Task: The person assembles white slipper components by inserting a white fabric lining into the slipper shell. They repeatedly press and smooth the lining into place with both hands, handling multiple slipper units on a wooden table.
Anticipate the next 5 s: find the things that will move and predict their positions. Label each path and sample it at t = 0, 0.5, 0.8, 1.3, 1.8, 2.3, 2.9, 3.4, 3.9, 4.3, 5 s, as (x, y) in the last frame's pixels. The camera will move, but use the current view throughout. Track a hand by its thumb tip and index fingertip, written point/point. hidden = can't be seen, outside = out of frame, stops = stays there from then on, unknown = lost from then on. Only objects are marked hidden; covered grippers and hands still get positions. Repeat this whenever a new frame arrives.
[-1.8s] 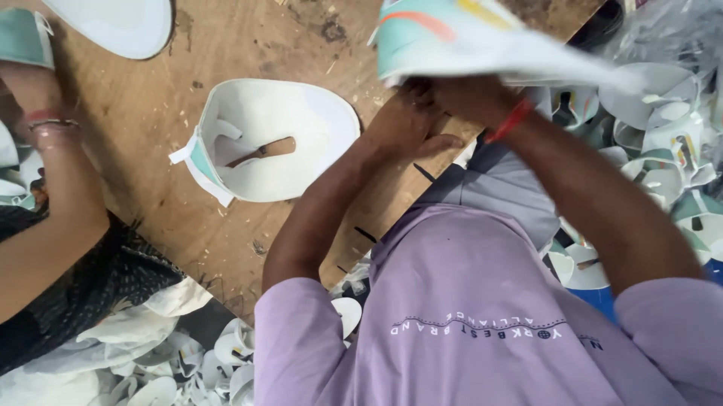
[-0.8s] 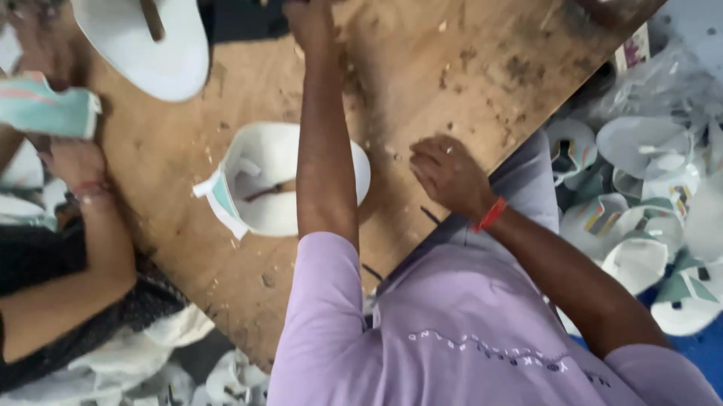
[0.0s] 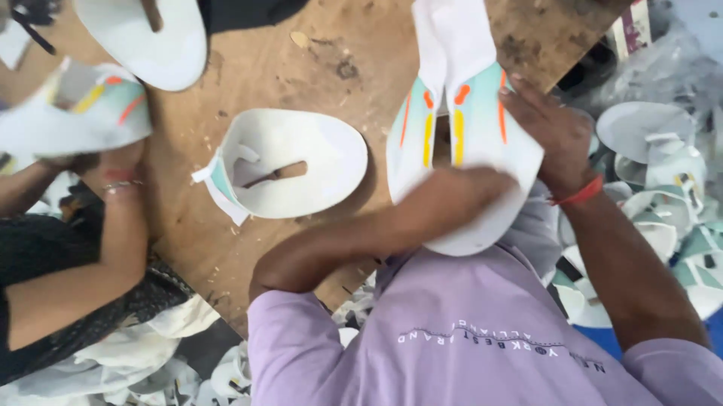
white and mint slipper upper with orange stripes: (461, 141) (485, 168) (483, 166) (480, 134) (426, 70) (431, 68) (446, 63) (466, 65) (454, 56) (480, 60) (503, 57)
left hand: (490, 197)/(510, 185) (428, 34)/(423, 23) (440, 33)/(421, 20) (407, 6)/(410, 25) (449, 106)/(455, 89) (419, 85)/(426, 56) (447, 84)/(446, 58) (473, 82)/(464, 54) (473, 90)/(471, 65) (473, 82)/(471, 64) (481, 58)/(482, 47)
right hand: (510, 118)/(507, 93) (526, 118)/(506, 104) (523, 112)/(499, 103) (518, 87)/(492, 73) (495, 55)/(502, 33) (473, 65)/(474, 49) (480, 58)/(479, 52) unknown

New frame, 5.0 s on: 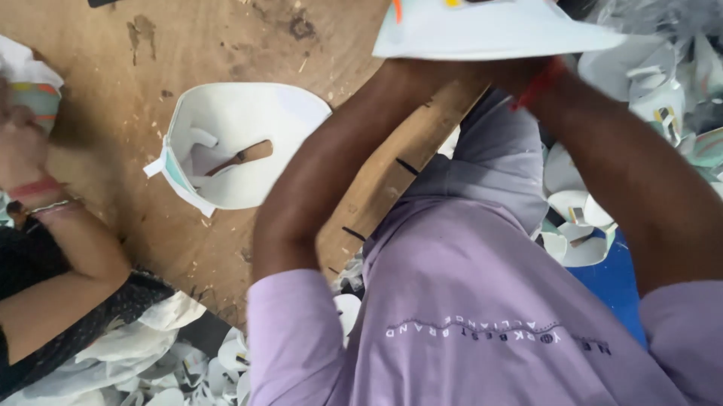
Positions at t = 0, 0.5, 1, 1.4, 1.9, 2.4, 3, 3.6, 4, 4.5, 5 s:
white and mint slipper upper with orange stripes: (474, 28) (430, 39) (439, 41) (447, 30) (465, 71) (452, 27) (372, 48) (390, 50) (389, 55) (404, 55) (391, 53)
left hand: (451, 29)/(451, 15) (424, 56)/(428, 38) (433, 36)/(436, 24) (435, 23)/(436, 17) (443, 55)/(448, 45) (455, 65)/(451, 43) (378, 42)/(384, 16) (408, 55)/(407, 19) (418, 61)/(413, 28) (416, 76)/(411, 40) (415, 75)/(402, 27)
right hand: (464, 54)/(461, 27) (456, 73)/(444, 34) (459, 62)/(447, 31) (462, 56)/(453, 27) (467, 51)/(467, 28) (465, 40)/(468, 21) (411, 94)/(406, 45) (431, 69)/(413, 41) (439, 61)/(431, 33) (441, 82)/(441, 53) (429, 70)/(435, 46)

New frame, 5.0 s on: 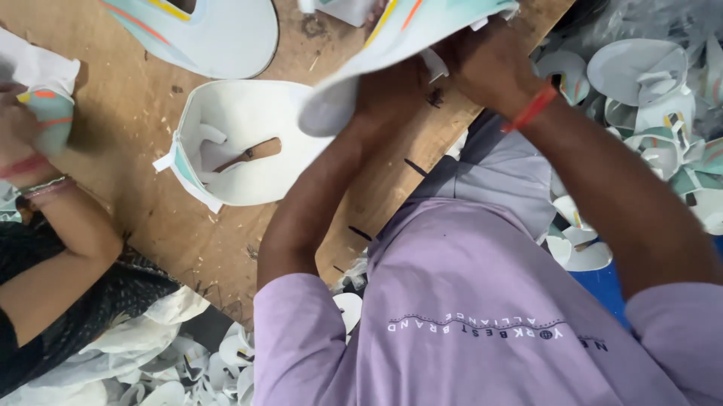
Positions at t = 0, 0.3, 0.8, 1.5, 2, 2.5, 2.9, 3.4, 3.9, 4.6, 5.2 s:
white and mint slipper upper with orange stripes: (401, 39) (397, 46) (396, 36) (499, 25) (506, 22) (512, 31) (487, 42) (494, 38) outside outside outside
left hand: (426, 62)/(413, 12) (451, 99)/(448, 64) (444, 73)/(444, 26) (426, 61)/(422, 9) (407, 38)/(418, 10) (429, 70)/(425, 44) (449, 114)/(430, 51) (457, 138)/(439, 96) (423, 18)/outside (530, 125)/(589, 106) (504, 158)/(552, 98)
right hand: (439, 57)/(447, 32) (405, 74)/(405, 46) unknown

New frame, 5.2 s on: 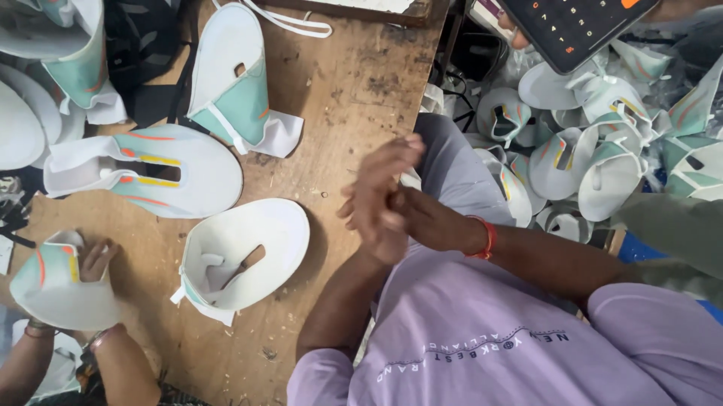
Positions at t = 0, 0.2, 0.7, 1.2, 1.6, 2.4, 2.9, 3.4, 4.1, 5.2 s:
white and mint slipper upper with white lining flap: (235, 85) (235, 85) (235, 85) (235, 85) (235, 85) (235, 85) (235, 85) (238, 85) (418, 127) (394, 156)
left hand: (385, 208)/(407, 156) (434, 242)/(433, 172) (481, 272)/(446, 203) (450, 306)/(430, 205) (507, 291)/(481, 204) (499, 257)/(468, 177) (345, 162)/(317, 93) (265, 137)/(249, 115) (371, 207)/(381, 192) (255, 96)/(234, 73)
right hand: (382, 215)/(358, 206) (411, 176)/(368, 136) (433, 157)/(361, 121) (437, 247)/(390, 192) (483, 128)/(386, 111) (431, 170)/(378, 176) (397, 219)/(364, 195) (409, 209)/(398, 206) (456, 91)/(442, 73) (433, 79)/(415, 60)

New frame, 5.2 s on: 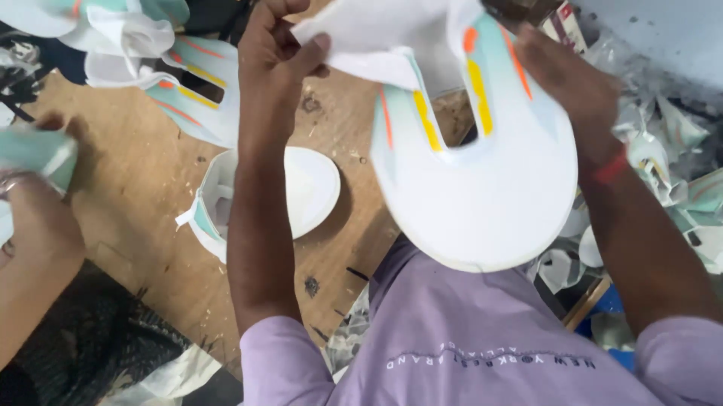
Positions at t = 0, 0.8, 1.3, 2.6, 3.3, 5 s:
white and mint slipper upper with white lining flap: (469, 141) (362, 87) (405, 70) (386, 93) (448, 59) hidden
left hand: (328, 36)/(314, 4) (402, 81)/(402, 73) (410, 81)/(409, 76) (415, 120)/(411, 90) (417, 96)/(415, 79) (397, 151)/(382, 126)
right hand: (518, 74)/(512, 47) (395, 123)/(398, 114) (421, 106)/(414, 93) (413, 100)/(403, 81) (437, 86)/(442, 77) unknown

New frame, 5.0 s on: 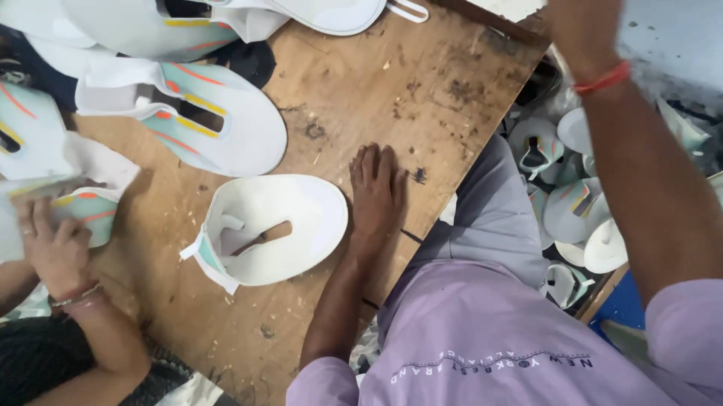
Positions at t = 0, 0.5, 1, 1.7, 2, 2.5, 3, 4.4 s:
white and mint slipper upper with white lining flap: hidden hidden hidden (391, 131) (399, 137) (396, 145) (403, 109) (403, 94)
left hand: (404, 173)/(389, 149) (400, 171)/(382, 148) (400, 169)/(379, 142) (373, 176)/(376, 139) (352, 169)/(356, 139) (372, 186)/(374, 153) (406, 139)/(401, 109) (428, 131)/(411, 104)

